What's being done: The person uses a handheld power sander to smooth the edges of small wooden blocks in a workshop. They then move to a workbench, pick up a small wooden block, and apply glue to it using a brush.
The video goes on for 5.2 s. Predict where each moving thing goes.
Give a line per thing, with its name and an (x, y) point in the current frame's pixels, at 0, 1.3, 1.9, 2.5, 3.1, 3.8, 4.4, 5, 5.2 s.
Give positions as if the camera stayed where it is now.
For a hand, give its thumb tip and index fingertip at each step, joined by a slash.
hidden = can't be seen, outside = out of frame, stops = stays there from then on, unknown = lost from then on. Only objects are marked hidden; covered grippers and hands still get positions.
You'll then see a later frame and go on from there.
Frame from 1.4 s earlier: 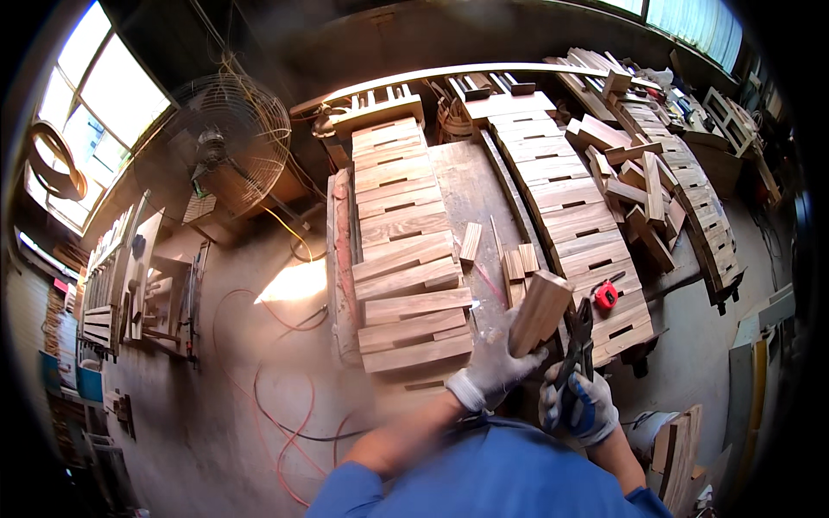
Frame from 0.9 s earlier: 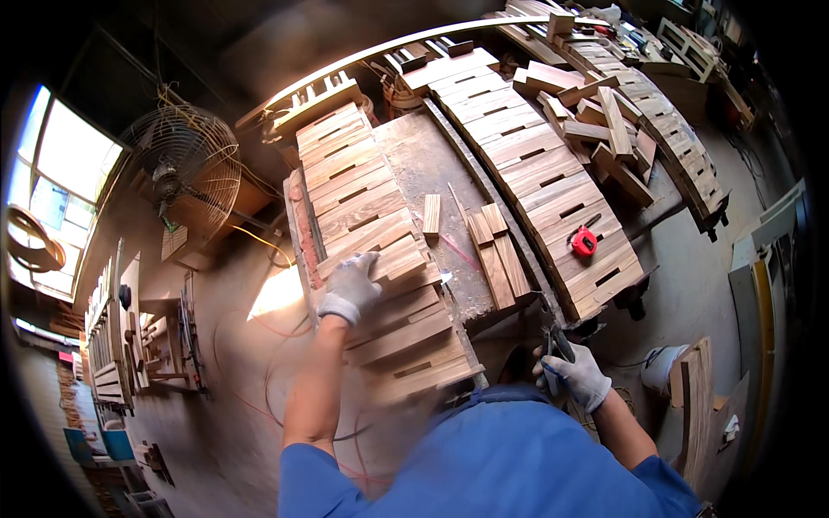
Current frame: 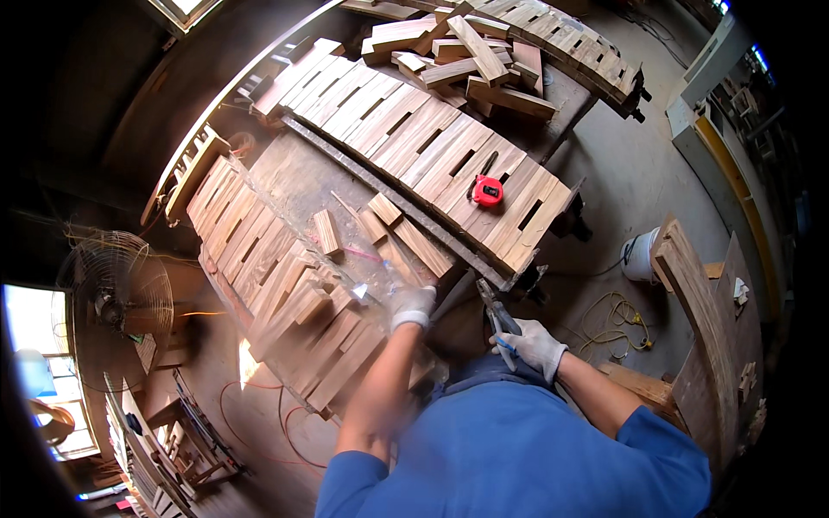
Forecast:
dark-handled pliers: (499, 319) (466, 314) (459, 321) (452, 322) (506, 320) (487, 289) (483, 298) (494, 298) (493, 312)
notched wooden block: (390, 253) (399, 290) (401, 286) (393, 289) (406, 317) (402, 313) (389, 311) (384, 321) (333, 344)
left hand: (431, 283)/(382, 268) (437, 315)/(424, 292) (439, 312)/(418, 291) (440, 314)/(422, 295) (392, 339)/(390, 299) (400, 347)/(382, 307) (368, 335)/(361, 298) (388, 355)/(365, 316) (336, 364)/(320, 330)
right hand: (498, 336)/(497, 339) (473, 342)/(476, 339) (462, 342)/(457, 348) (461, 339)/(449, 345) (527, 337)/(538, 327) (504, 316)/(499, 286) (499, 332)/(503, 325) (497, 320)/(499, 319) (495, 331)/(497, 334)

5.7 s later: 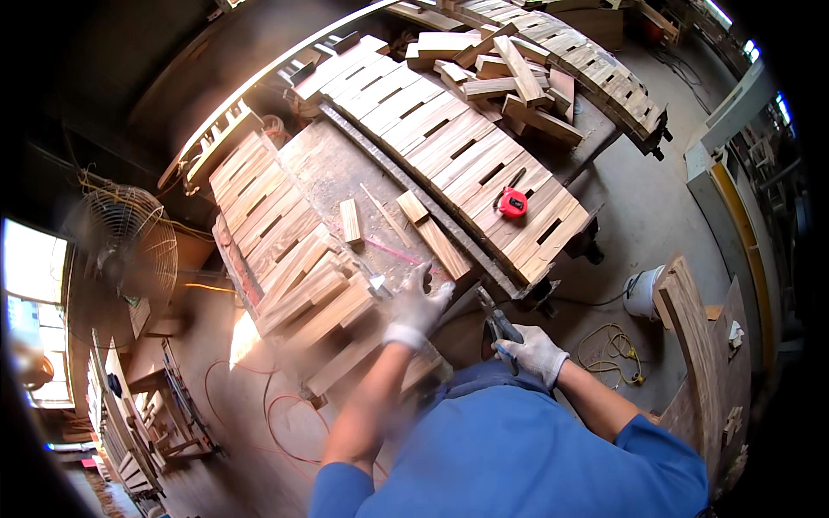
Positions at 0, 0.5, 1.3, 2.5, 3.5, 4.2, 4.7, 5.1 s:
dark-handled pliers: (497, 324) (515, 333) (473, 299) (471, 313) (492, 324) (472, 323) (468, 322) (508, 354)
notched wooden block: (434, 236) (421, 232) (403, 261) (422, 271) (433, 280) (417, 281) (421, 277) (442, 330)
left hand: (446, 290)/(421, 270) (456, 259)/(427, 259) (439, 310)/(424, 280) (450, 316)/(425, 295) (422, 328)/(410, 290) (437, 332)/(414, 298) (443, 327)/(413, 299) (413, 354)/(411, 314)
right hand: (498, 343)/(501, 348) (512, 351)/(511, 355) (482, 330)/(477, 330) (472, 336)/(472, 344) (494, 350)/(492, 354) (483, 350)/(482, 354) (473, 340)/(459, 343) (527, 368)/(529, 365)

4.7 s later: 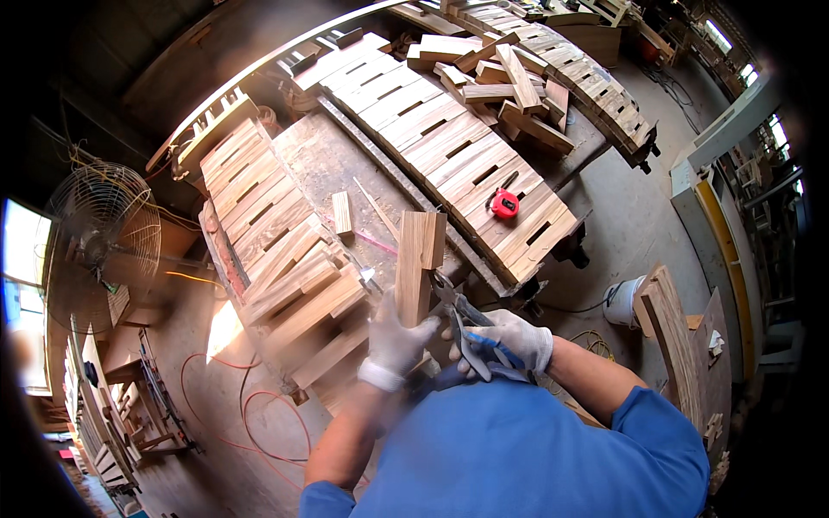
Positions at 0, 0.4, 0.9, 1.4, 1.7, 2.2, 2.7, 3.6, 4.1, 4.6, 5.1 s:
dark-handled pliers: (462, 315) (500, 349) (499, 281) (496, 280) (492, 280) (498, 277) (492, 279) (494, 262) (497, 266) (498, 266) (498, 291)
notched wooden block: (418, 268) (437, 321) (419, 296) (417, 300) (415, 298) (414, 300) (411, 298) (416, 296) (414, 296) (416, 295) (395, 295)
left hand: (437, 320)/(408, 290) (405, 346)/(405, 304) (418, 350)/(400, 313) (416, 352)/(396, 313) (406, 345)/(390, 308) (402, 345)/(389, 307) (397, 343)/(382, 305) (429, 344)/(408, 311) (420, 343)/(398, 309) (414, 339)/(392, 305) (345, 323)/(352, 282)
right hand: (468, 332)/(452, 336) (519, 362)/(519, 361) (510, 309)/(511, 299) (511, 304)/(507, 275) (510, 304)/(511, 275) (513, 299)/(515, 269) (513, 302)/(512, 273) (509, 293)/(506, 262) (525, 284)/(520, 251) (529, 283)/(523, 250) (516, 314)/(524, 305)

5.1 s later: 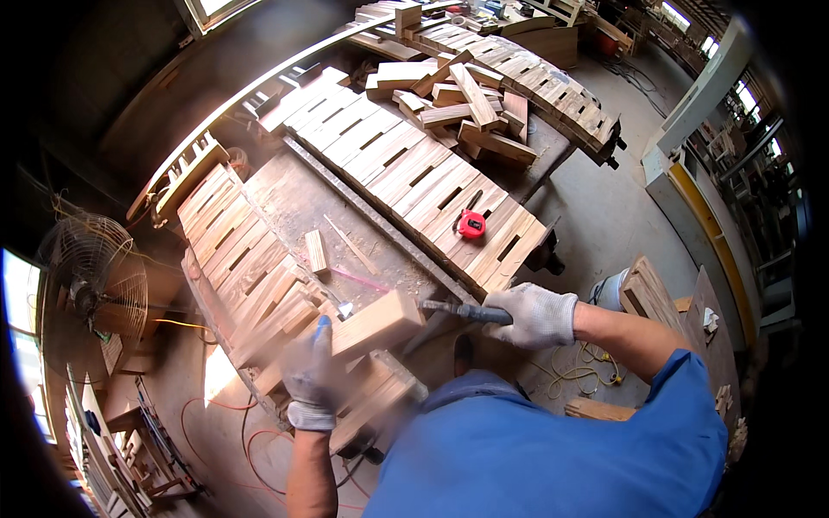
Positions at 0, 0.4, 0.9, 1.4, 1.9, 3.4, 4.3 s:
dark-handled pliers: (469, 312) (465, 343) (467, 303) (477, 302) (479, 307) (461, 293) (429, 290)
notched wooden block: (370, 328) (371, 333) (373, 323) (374, 325) (374, 331) (374, 329) (303, 398)
left hand: (327, 359)/(327, 320) (350, 355)/(336, 329) (363, 357)/(350, 328) (344, 352)/(337, 320) (343, 351)/(337, 320) (418, 372)/(395, 343) (337, 386)/(308, 368)
right hand: (490, 332)/(497, 322) (466, 363)/(459, 375) (484, 333)/(472, 318) (502, 326)/(491, 311) (511, 328)/(499, 316) (459, 319)/(441, 326) (426, 303)/(427, 303)

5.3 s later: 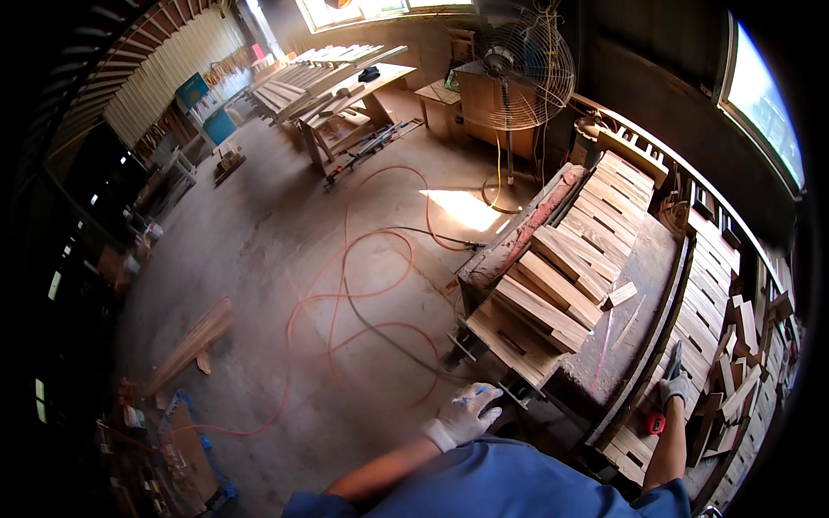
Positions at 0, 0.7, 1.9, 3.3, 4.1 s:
left hand: (498, 411)/(498, 394) (399, 429)/(399, 429) (402, 469)/(404, 467) (417, 477)/(412, 478) (402, 482)/(401, 482)
right hand: (668, 382)/(678, 379) (514, 309)/(523, 279) (468, 323)/(480, 317) (468, 323)/(480, 315) (422, 366)/(428, 351)

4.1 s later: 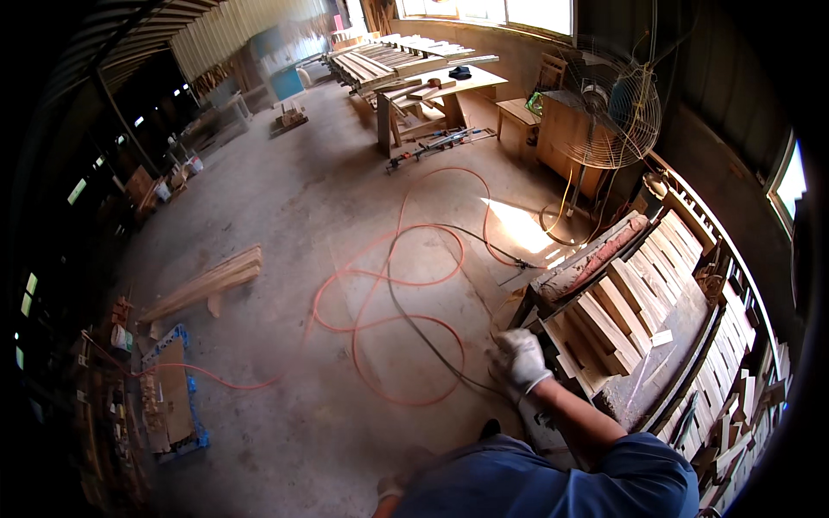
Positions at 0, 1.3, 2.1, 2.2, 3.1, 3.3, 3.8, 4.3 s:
left hand: (406, 477)/(403, 476) (414, 498)/(415, 499) (449, 509)/(447, 510) (437, 510)/(436, 511) outside outside outside outside
right hand: (489, 359)/(497, 346) (449, 387)/(458, 390) (429, 390)/(440, 390) (420, 390)/(430, 390) (320, 425)/(330, 420) (285, 429)/(293, 426) (210, 470)/(214, 467) (213, 468)/(219, 462)

